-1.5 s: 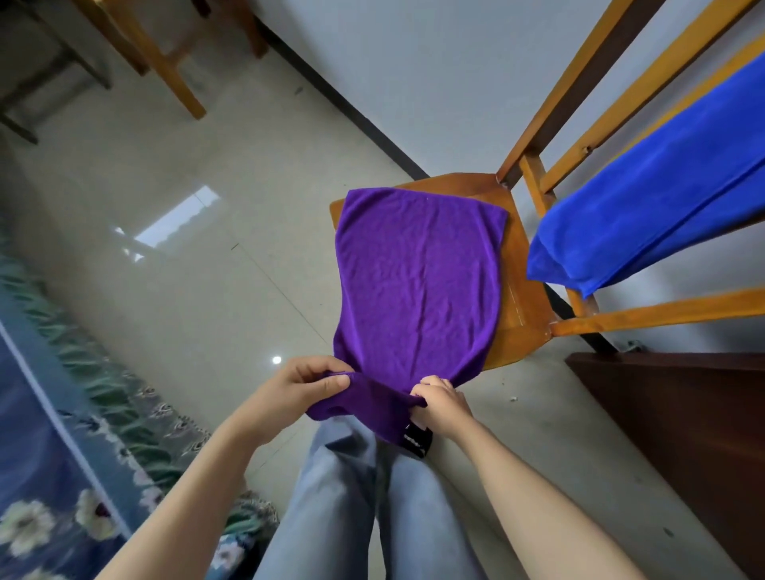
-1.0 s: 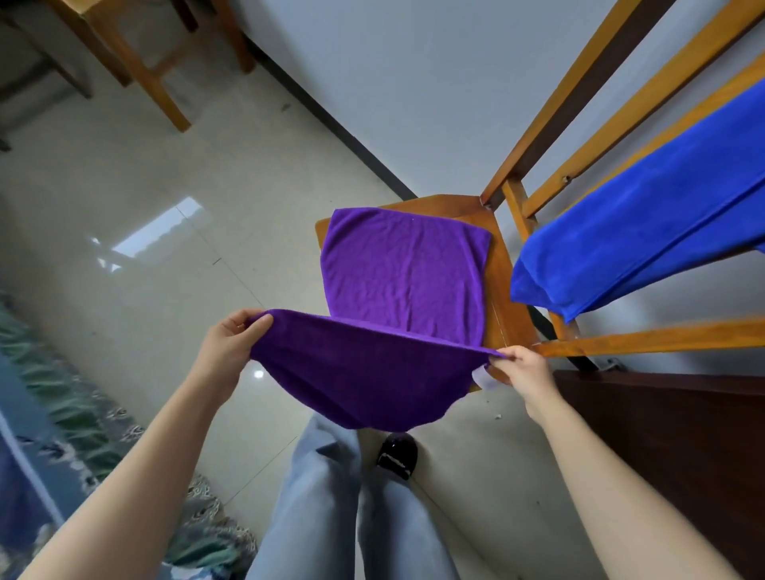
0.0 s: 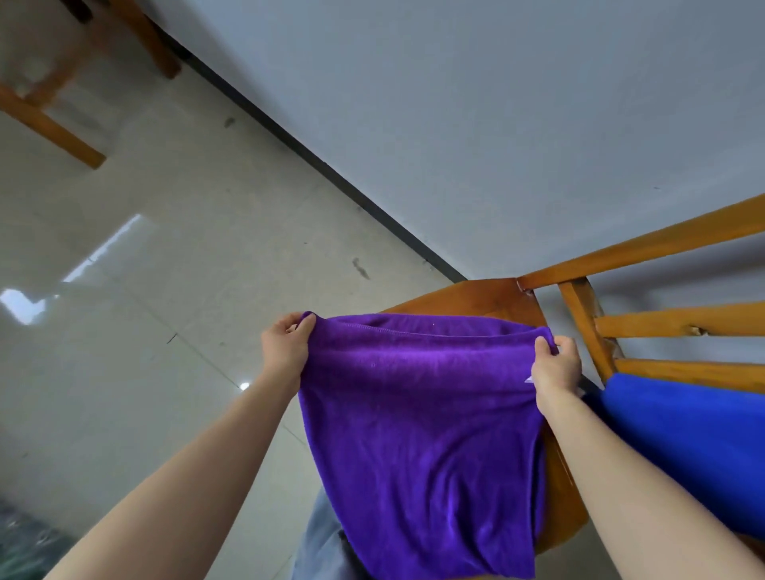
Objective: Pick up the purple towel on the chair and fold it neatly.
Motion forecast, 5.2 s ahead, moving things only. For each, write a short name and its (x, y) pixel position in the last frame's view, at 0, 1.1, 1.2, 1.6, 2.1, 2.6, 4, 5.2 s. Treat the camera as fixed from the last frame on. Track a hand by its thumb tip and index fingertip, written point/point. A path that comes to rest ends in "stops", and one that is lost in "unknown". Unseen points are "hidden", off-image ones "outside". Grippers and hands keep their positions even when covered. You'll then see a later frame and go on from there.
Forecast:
purple towel: (424, 431) (429, 439) (425, 436) (390, 435) (384, 464) (447, 536) (438, 455) (439, 446)
left hand: (311, 314)/(314, 314) (304, 346)/(309, 343) (278, 353)/(283, 359) (59, 466)/(5, 516) outside outside (320, 401)/(311, 393) (402, 522)/(402, 475)
right hand: (544, 338)/(546, 339) (550, 335)/(545, 326) (559, 332)/(555, 317) (688, 306)/(685, 271) outside outside (557, 410)/(569, 393) (565, 486)/(565, 486)

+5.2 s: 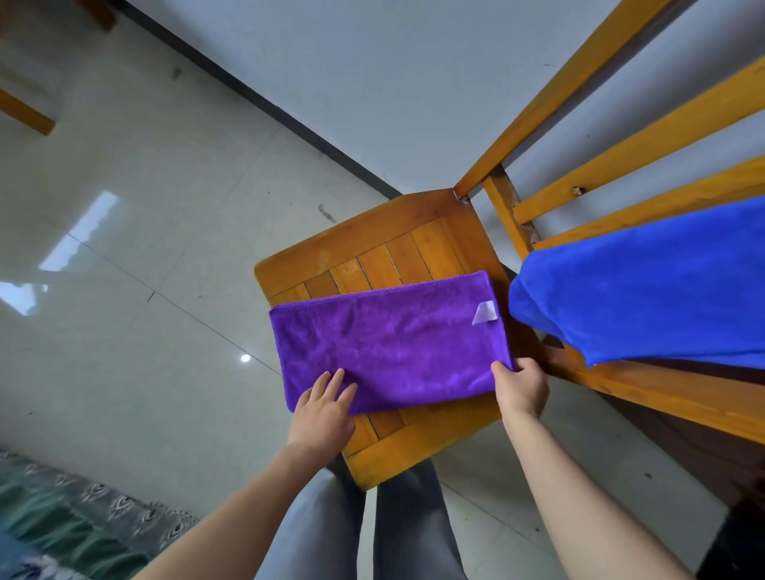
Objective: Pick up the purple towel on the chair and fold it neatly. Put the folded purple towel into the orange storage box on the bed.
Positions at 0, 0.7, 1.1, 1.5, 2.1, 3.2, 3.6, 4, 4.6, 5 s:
purple towel: (388, 343) (378, 348) (367, 348) (370, 354) (373, 353) (437, 345) hidden hidden hidden hidden
left hand: (357, 407)/(357, 372) (321, 378)/(321, 358) (302, 354)/(326, 357) (332, 346)/(334, 340) (356, 433)/(355, 382) (354, 408)/(377, 363) unknown
right hand: (499, 363)/(500, 365) (384, 379)/(388, 370) (342, 404)/(345, 389) (338, 406)/(338, 388) (403, 411)/(389, 373) (510, 379)/(504, 375) unknown

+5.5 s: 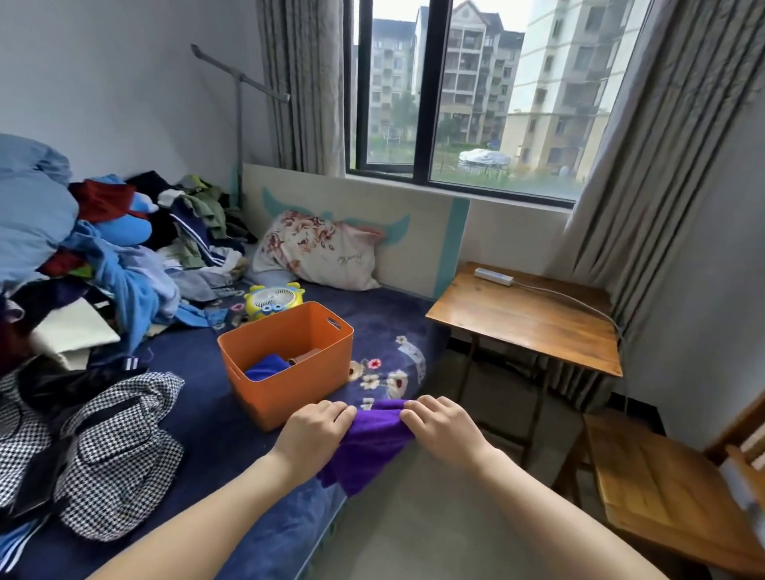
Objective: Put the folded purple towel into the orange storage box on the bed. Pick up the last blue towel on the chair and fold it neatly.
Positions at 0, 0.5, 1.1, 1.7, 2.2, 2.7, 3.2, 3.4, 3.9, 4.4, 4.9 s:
purple towel: (371, 440) (354, 332) (311, 307) (317, 302) (310, 328) (299, 314) (314, 332) stops
left hand: (340, 422)/(352, 410) (333, 340)/(343, 329) (289, 322)/(295, 321) (301, 330)/(302, 325) (303, 360)/(302, 350) (297, 343)/(296, 339) (309, 357)/(305, 363) (296, 344)/(292, 351) (243, 314)/(237, 319) (205, 353)/(193, 343) (257, 390)/(244, 387)
right hand: (414, 418)/(407, 418) (385, 328)/(384, 329) (336, 314)/(332, 317) (333, 312)/(325, 302) (337, 344)/(330, 338) (320, 321)/(319, 324) (332, 339)/(332, 343) (328, 323)/(325, 328) (284, 290)/(270, 287) (251, 318)/(232, 314) (260, 329)/(245, 333)

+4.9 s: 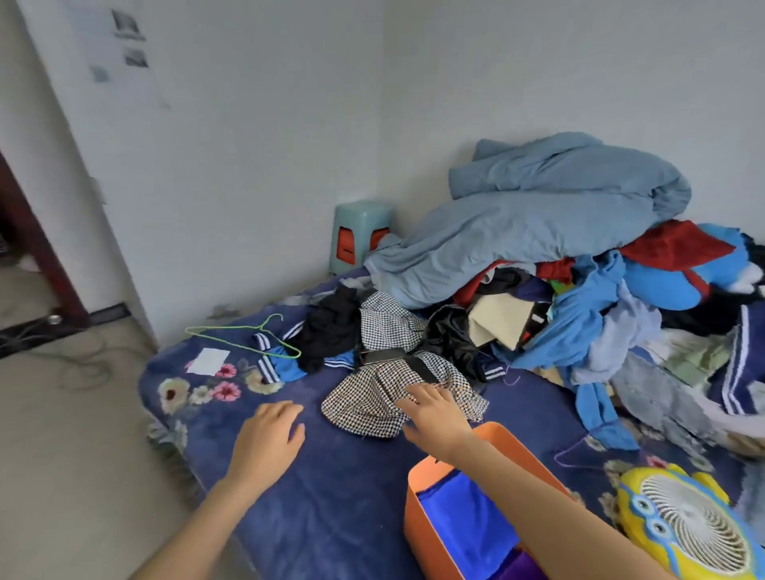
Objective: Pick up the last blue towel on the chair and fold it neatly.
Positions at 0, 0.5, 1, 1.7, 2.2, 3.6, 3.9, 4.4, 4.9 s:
left hand: (296, 447)/(295, 429) outside unknown
right hand: (415, 441)/(406, 422) outside/(211, 566) unknown

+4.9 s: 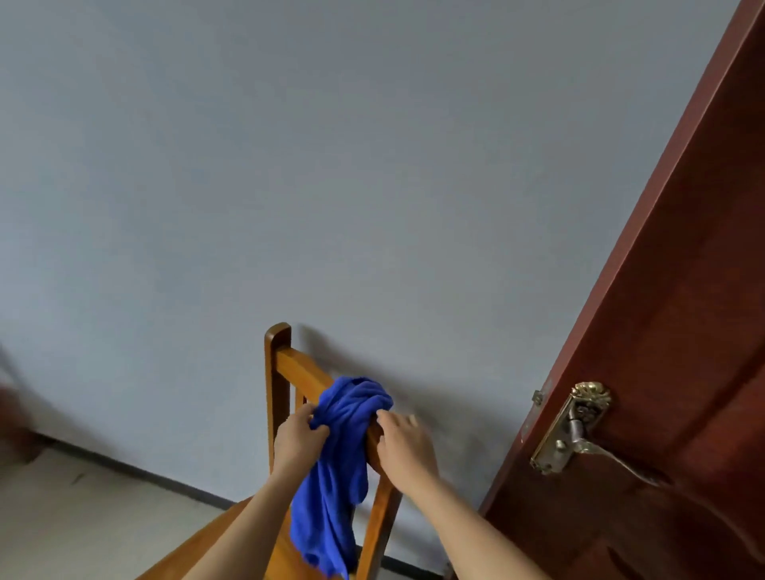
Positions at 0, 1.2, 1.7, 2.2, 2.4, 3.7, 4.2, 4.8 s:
blue towel: (335, 466) (162, 526) (204, 549) outside outside outside (130, 416) (122, 474)
left hand: (320, 429)/(323, 409) outside (95, 524)/(95, 465) (147, 510)/(160, 494) (139, 501)/(148, 485) outside outside outside
right hand: (380, 427)/(376, 408) (267, 475)/(268, 469) (155, 471)/(161, 469) (212, 535)/(202, 507) outside/(177, 545) (254, 494)/(260, 498) (205, 282)/(199, 287) (255, 361)/(249, 362)

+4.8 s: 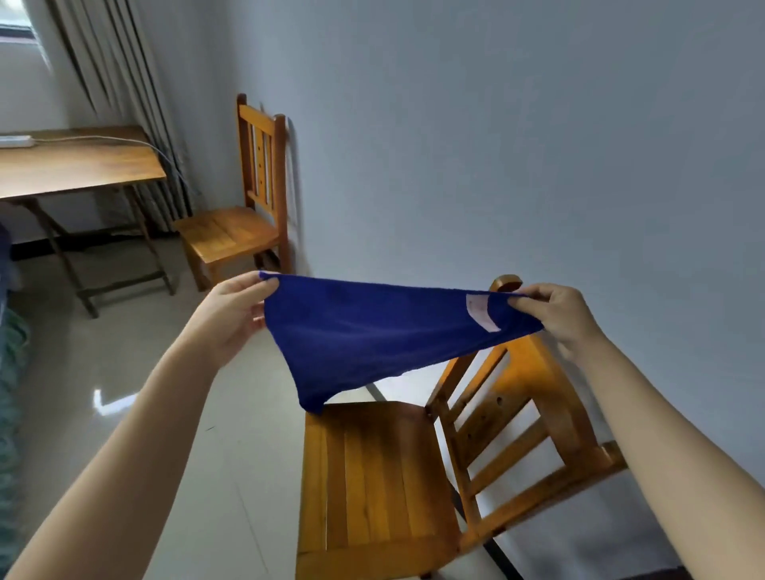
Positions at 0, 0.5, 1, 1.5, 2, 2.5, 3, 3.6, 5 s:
blue towel: (377, 331) (408, 562) outside (381, 515) (369, 488) (370, 497) (358, 507) (352, 494) (372, 508)
left hand: (277, 279)/(290, 279) outside outside (293, 526)/(293, 524) (293, 478)/(298, 477) (317, 505)/(323, 496) (303, 505)/(307, 502) (302, 496)/(307, 488) (302, 464)/(305, 460)
right hand: (512, 296)/(507, 295) (531, 560)/(528, 559) (520, 574)/(509, 571) (474, 498)/(472, 499) (437, 460)/(439, 461) (349, 445)/(347, 444) (306, 466)/(331, 474) (332, 446)/(336, 423) (422, 447)/(417, 438)

